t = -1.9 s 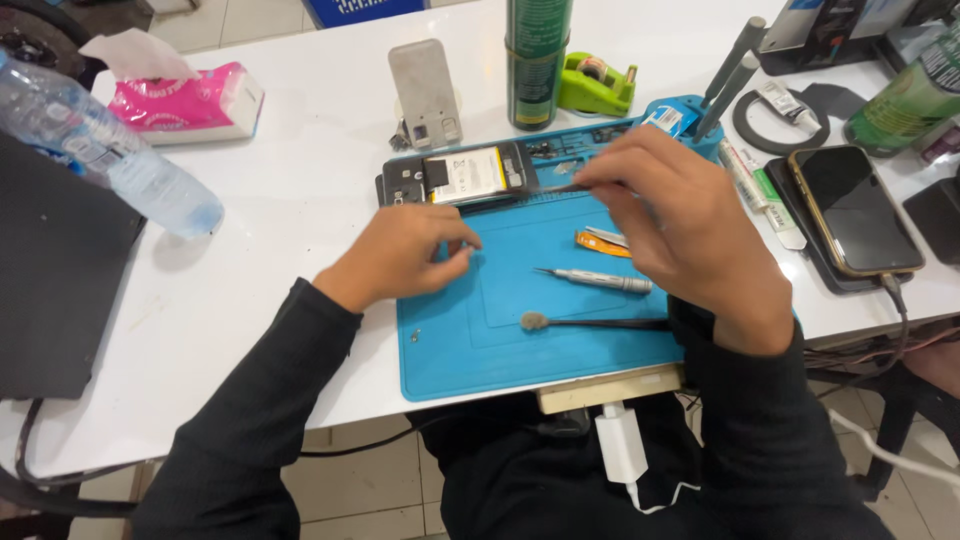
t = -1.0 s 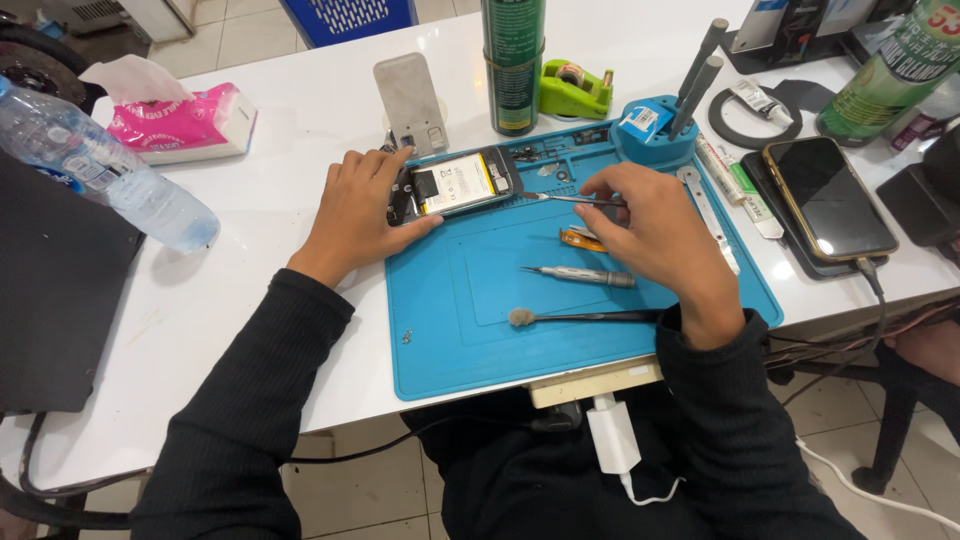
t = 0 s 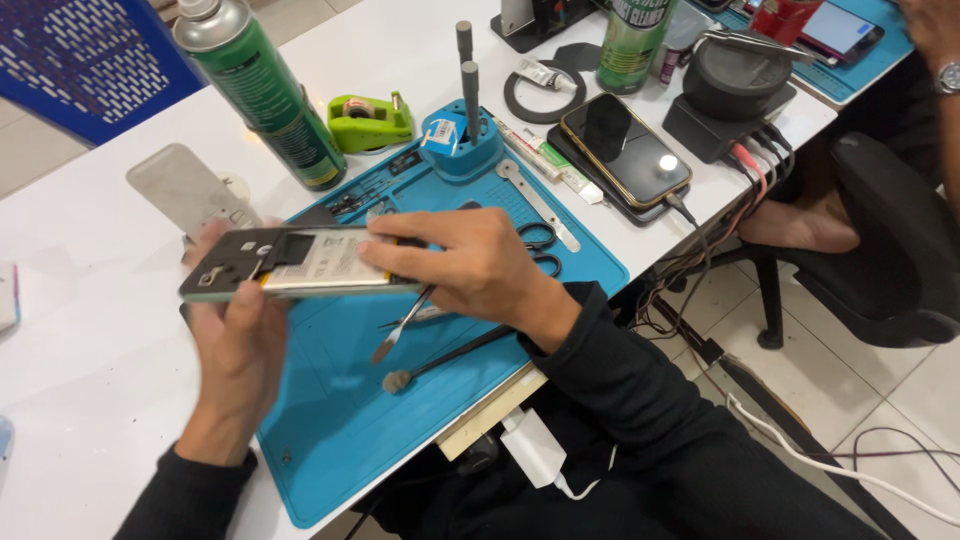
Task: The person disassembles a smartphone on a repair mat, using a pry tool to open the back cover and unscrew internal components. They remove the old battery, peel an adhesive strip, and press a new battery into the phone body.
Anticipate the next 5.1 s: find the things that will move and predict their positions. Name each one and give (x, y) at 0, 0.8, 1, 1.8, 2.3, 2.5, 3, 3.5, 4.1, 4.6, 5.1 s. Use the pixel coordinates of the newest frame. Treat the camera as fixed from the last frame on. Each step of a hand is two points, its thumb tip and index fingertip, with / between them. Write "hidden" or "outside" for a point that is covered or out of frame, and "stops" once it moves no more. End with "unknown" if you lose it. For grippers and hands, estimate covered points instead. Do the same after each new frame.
opened smartphone with exposed battery: (300, 262) (307, 306) (299, 317) (324, 310) (339, 297) (341, 291) (341, 327) (324, 271) (330, 279) (326, 280) (325, 286)
thin metal spatula pry tool: (414, 310) (419, 315) (398, 324) (426, 311) (441, 299) (442, 292) (460, 361) (478, 327) (482, 336) (474, 340) (469, 334)
left hand: (245, 284)/(227, 213) (308, 295)/(293, 275) (311, 306)/(303, 291) (357, 307)/(336, 287) (375, 296)/(369, 284) (358, 287)/(361, 270) (224, 323)/(321, 255) (343, 288)/(292, 244) (363, 286)/(312, 247) (357, 282)/(316, 250) (372, 292)/(315, 253)
right hand: (392, 267)/(361, 250) (382, 324)/(382, 276) (376, 318)/(411, 294) (396, 317)/(433, 291) (412, 312)/(447, 290) (406, 301)/(444, 278) (429, 388)/(407, 331) (429, 319)/(407, 299) (447, 340)/(411, 313) (438, 332)/(405, 312) (439, 328)/(412, 311)

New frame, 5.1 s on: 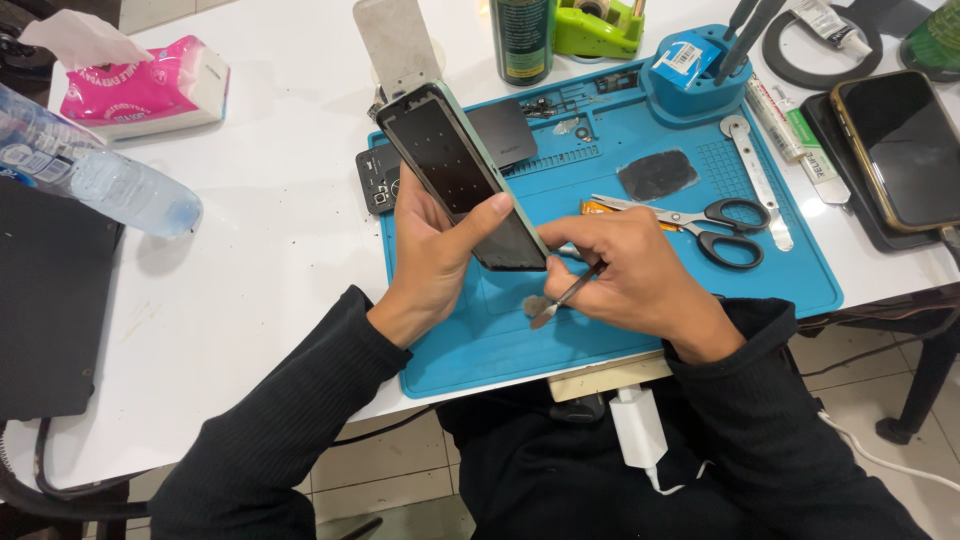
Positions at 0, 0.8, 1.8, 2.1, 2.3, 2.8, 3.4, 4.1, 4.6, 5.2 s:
opened smartphone with exposed battery: (462, 179) (463, 203) (473, 259) (469, 254) (450, 262) (454, 221) (460, 226) (539, 349) (462, 250) (458, 234)
thin metal spatula pry tool: (578, 285) (563, 310) (588, 275) (597, 248) (604, 249) (601, 303) (600, 303) (608, 305) (611, 277) (609, 277)
thin L-shaped phone frame strip: hidden hidden hidden hidden hidden hidden hidden (524, 263) (557, 214) (556, 215)
left hand: (504, 203)/(465, 142) (502, 235)/(473, 174) (502, 273)/(478, 293) (498, 271)/(474, 287) (487, 256)/(464, 241) (499, 241)/(491, 215) (497, 250)/(488, 215) (558, 397)/(572, 368) (499, 282)/(503, 253) (498, 259)/(511, 217)
right hand: (550, 266)/(532, 238) (539, 283)/(532, 250) (547, 250)/(548, 214) (561, 221)/(565, 196) (562, 217)/(558, 188) (552, 268)/(544, 241) (548, 280)/(538, 258) (546, 266)/(531, 243) (571, 227)/(565, 205) (560, 229)/(561, 207)

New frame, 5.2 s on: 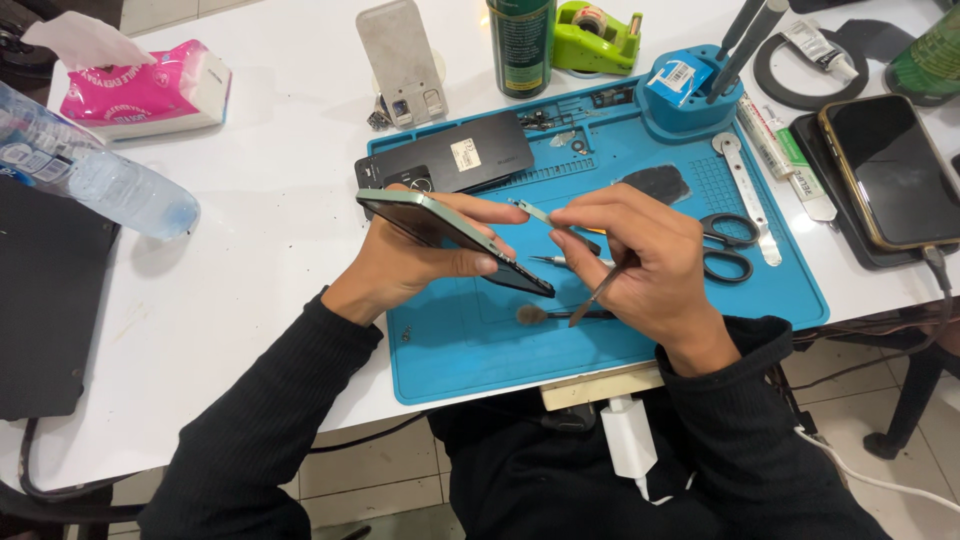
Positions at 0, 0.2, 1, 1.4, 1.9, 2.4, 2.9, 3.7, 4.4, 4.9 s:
opened smartphone with exposed battery: (454, 240) (455, 237) (444, 221) (447, 219) (451, 223) (450, 222) (452, 222) (472, 211) (464, 228) (447, 234)
thin metal spatula pry tool: (605, 285) (604, 283) (595, 278) (599, 276) (600, 279) (593, 278) (588, 277) (610, 235) (596, 282) (682, 252)
thin L-shaped phone frame strip: (552, 224) (554, 223) (543, 221) (543, 221) (542, 226) (538, 224) (539, 224) (588, 202) (597, 187) (605, 172)
left hand: (494, 266)/(507, 224) (493, 263)/(505, 220) (481, 243)/(481, 213) (486, 243)/(487, 215) (491, 243)/(490, 201) (492, 245)/(488, 203) (492, 244)/(487, 207) (510, 232)/(506, 194) (502, 256)/(501, 233) (490, 267)/(492, 243)
right hand: (556, 237)/(558, 215) (556, 236)/(556, 215) (550, 238)/(548, 215) (552, 237)/(550, 215) (551, 241)/(550, 218) (550, 240)/(548, 217) (551, 238)/(548, 219) (594, 214)/(590, 202) (543, 251)/(533, 219) (641, 233)/(642, 206)

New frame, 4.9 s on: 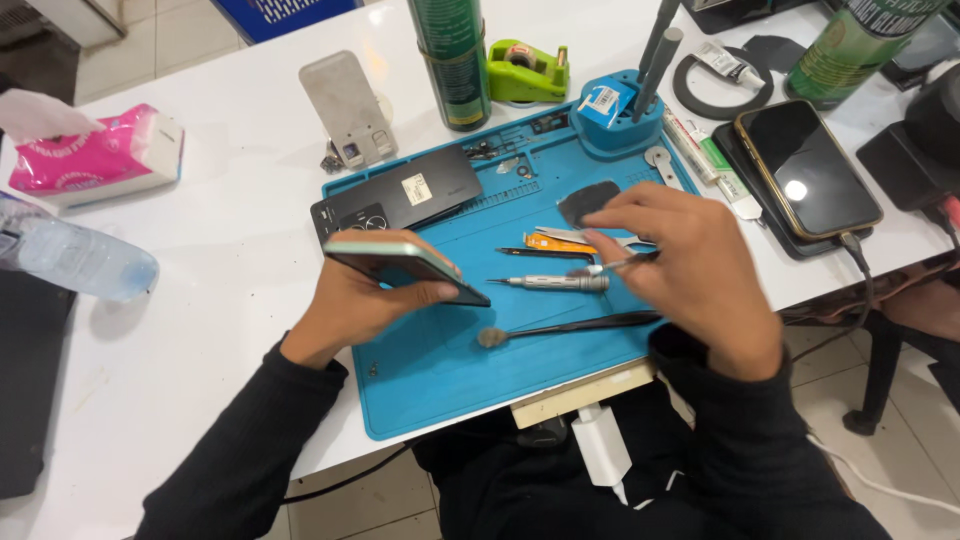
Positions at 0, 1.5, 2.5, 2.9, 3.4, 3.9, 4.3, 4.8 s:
opened smartphone with exposed battery: (405, 268) (427, 237) (404, 248) (420, 238) (398, 208) (385, 194) (420, 228) (427, 249)
thin metal spatula pry tool: (630, 261) hidden (589, 248) (563, 257) (531, 267) (400, 365) (536, 270) (617, 207)
silver precision screwdriver: (558, 282) (558, 282) (613, 200) (627, 179) (613, 154) stops
black-handled cleaning brush: (570, 327) (570, 327) (609, 201) (620, 165) (638, 198) stops
left hand: (451, 295)/(450, 272) (457, 236)/(463, 211) (438, 246)/(441, 219) (452, 235)/(457, 214) (446, 207)/(437, 184) (434, 188)/(424, 167) (456, 241)/(458, 216) (465, 264)/(460, 243)
right hand: (590, 247)/(588, 221) (589, 219)/(601, 198) (611, 251)/(606, 234) (646, 194)/(653, 175) (547, 271)/(545, 260) (414, 347)/(417, 336) (555, 275)/(546, 263) (614, 215)/(612, 199)

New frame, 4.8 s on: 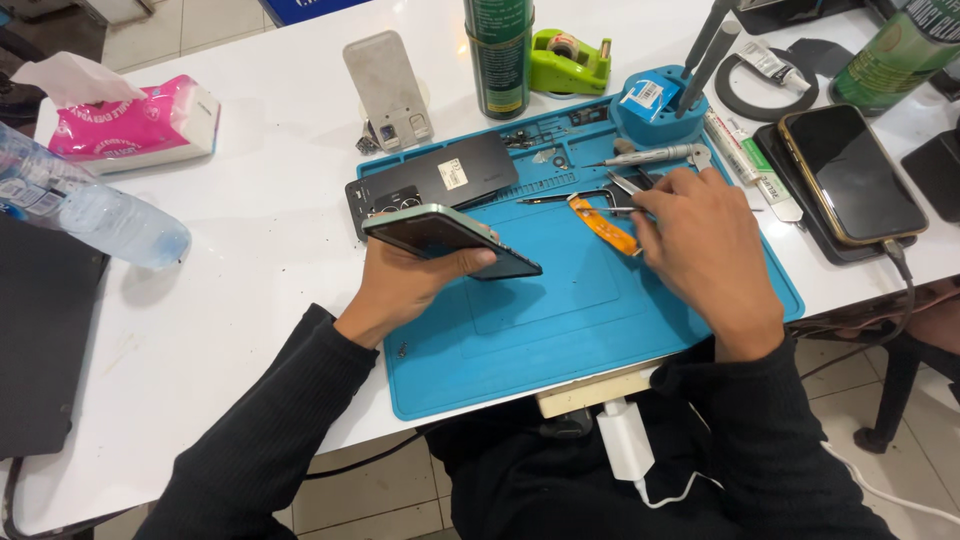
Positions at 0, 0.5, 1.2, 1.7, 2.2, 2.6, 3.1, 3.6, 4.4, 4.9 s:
opened smartphone with exposed battery: (450, 241) (451, 258) (454, 258) (458, 260) (461, 268) (465, 258) (464, 212) (462, 246) (483, 272) (500, 273)
thin metal spatula pry tool: (645, 210) (667, 222) stops
left hand: (487, 259)/(483, 237) (501, 285)/(497, 268) (509, 285)/(508, 269) (507, 288)/(508, 269) (510, 300)/(511, 271) (512, 304)/(515, 265) (478, 235)/(440, 158) (489, 229)/(497, 179) (511, 272)/(518, 261) (524, 278)/(530, 260)
right hand: (639, 218)/(638, 202) (522, 277)/(510, 245) (522, 277)/(512, 248) (524, 277)/(510, 249) (520, 280)/(502, 258) (515, 257)/(509, 222) (522, 273)/(514, 241) (523, 275)/(525, 235) (529, 266)/(530, 255) (527, 256)/(552, 249)

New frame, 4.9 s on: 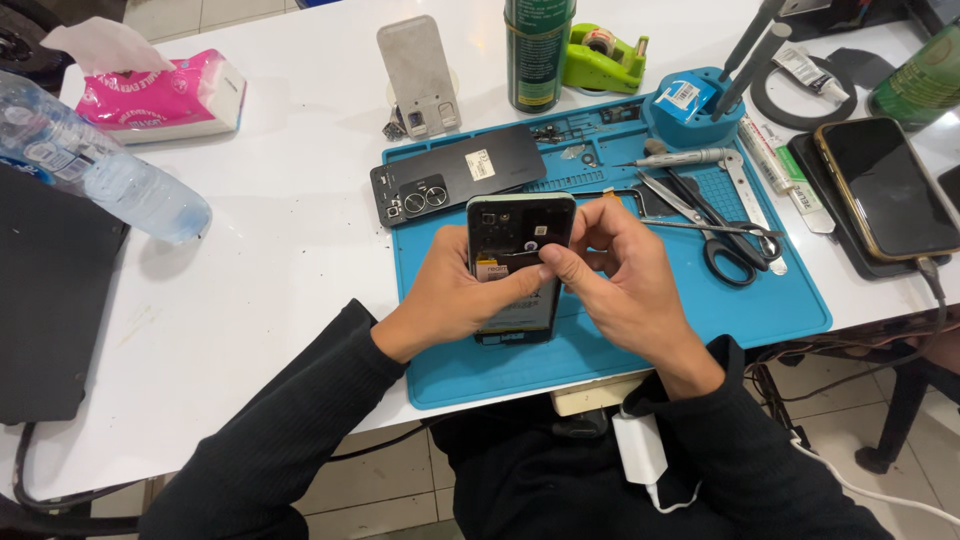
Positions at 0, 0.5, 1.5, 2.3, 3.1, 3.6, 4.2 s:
opened smartphone with exposed battery: (518, 267) (512, 266) (495, 261) (503, 256) (492, 276) (496, 291) (521, 275)
left hand: (542, 273)/(548, 256) (539, 273)/(543, 252) (531, 282)/(530, 254) (536, 279)/(540, 245) (510, 283)/(528, 223) (518, 297)/(532, 235) (540, 284)/(549, 230)
right hand: (545, 252)/(571, 246) (550, 250)/(563, 254) (539, 264)/(549, 279) (546, 247)/(553, 226) (534, 286)/(534, 198) (532, 312)/(535, 208) (555, 317)/(558, 198)

